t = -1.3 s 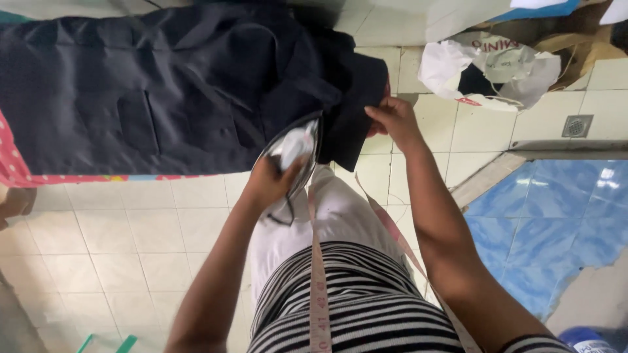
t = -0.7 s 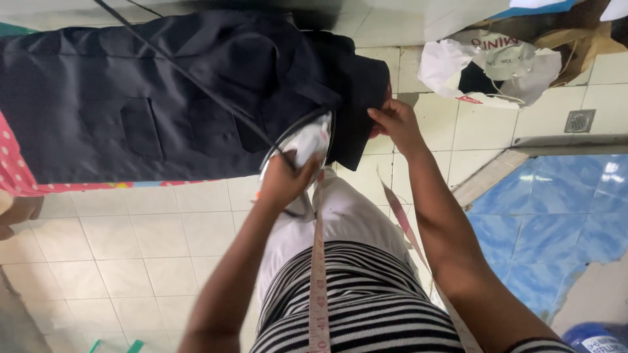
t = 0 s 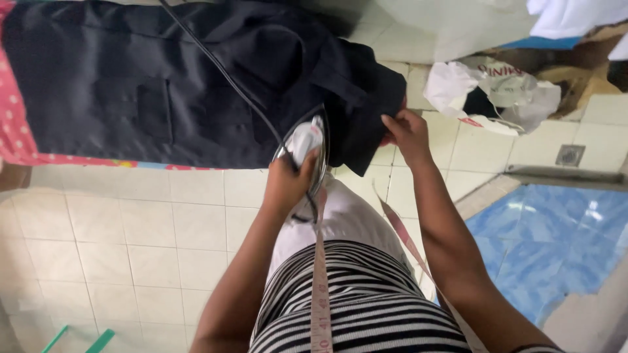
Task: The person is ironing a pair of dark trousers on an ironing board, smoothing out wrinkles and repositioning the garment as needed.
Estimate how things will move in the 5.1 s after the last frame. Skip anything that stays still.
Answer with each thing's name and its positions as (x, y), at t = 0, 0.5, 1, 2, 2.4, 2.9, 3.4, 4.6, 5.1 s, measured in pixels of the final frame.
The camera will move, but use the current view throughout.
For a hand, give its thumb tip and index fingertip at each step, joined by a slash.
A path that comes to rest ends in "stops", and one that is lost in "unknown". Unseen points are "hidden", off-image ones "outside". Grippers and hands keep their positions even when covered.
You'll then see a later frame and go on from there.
white clothes iron: (302, 159) (246, 146) (215, 125) (155, 106) (137, 127) (107, 113) (71, 95) outside outside
left hand: (317, 151)/(301, 174) (254, 128)/(249, 151) (228, 108)/(225, 128) (162, 89)/(175, 112) (148, 117)/(151, 134) (108, 100)/(113, 123) (68, 79)/(72, 103) outside (20, 158)/(8, 153)
right hand: (385, 116)/(392, 122) (296, 123)/(291, 97) (284, 123)/(284, 94) (244, 122)/(242, 93) (247, 121)/(244, 91) (237, 119)/(234, 91) (176, 119)/(164, 90) (116, 100)/(114, 71) (119, 101)/(115, 71)

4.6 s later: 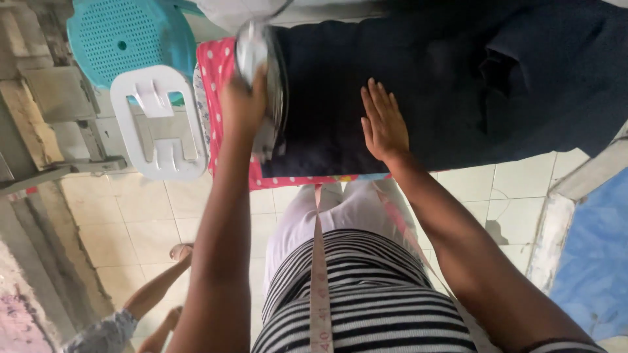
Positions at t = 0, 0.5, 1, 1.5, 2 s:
white clothes iron: (259, 88) (271, 171) (285, 173) (328, 185) (275, 170)
left hand: (264, 73)/(256, 101) (299, 188)/(276, 185) (308, 201)/(290, 195) (352, 203)/(327, 199) (276, 172)/(268, 187)
right hand: (362, 119)/(362, 90) (367, 120)/(363, 91) (472, 142)/(486, 118) (470, 147)/(492, 126) (348, 147)/(356, 115)

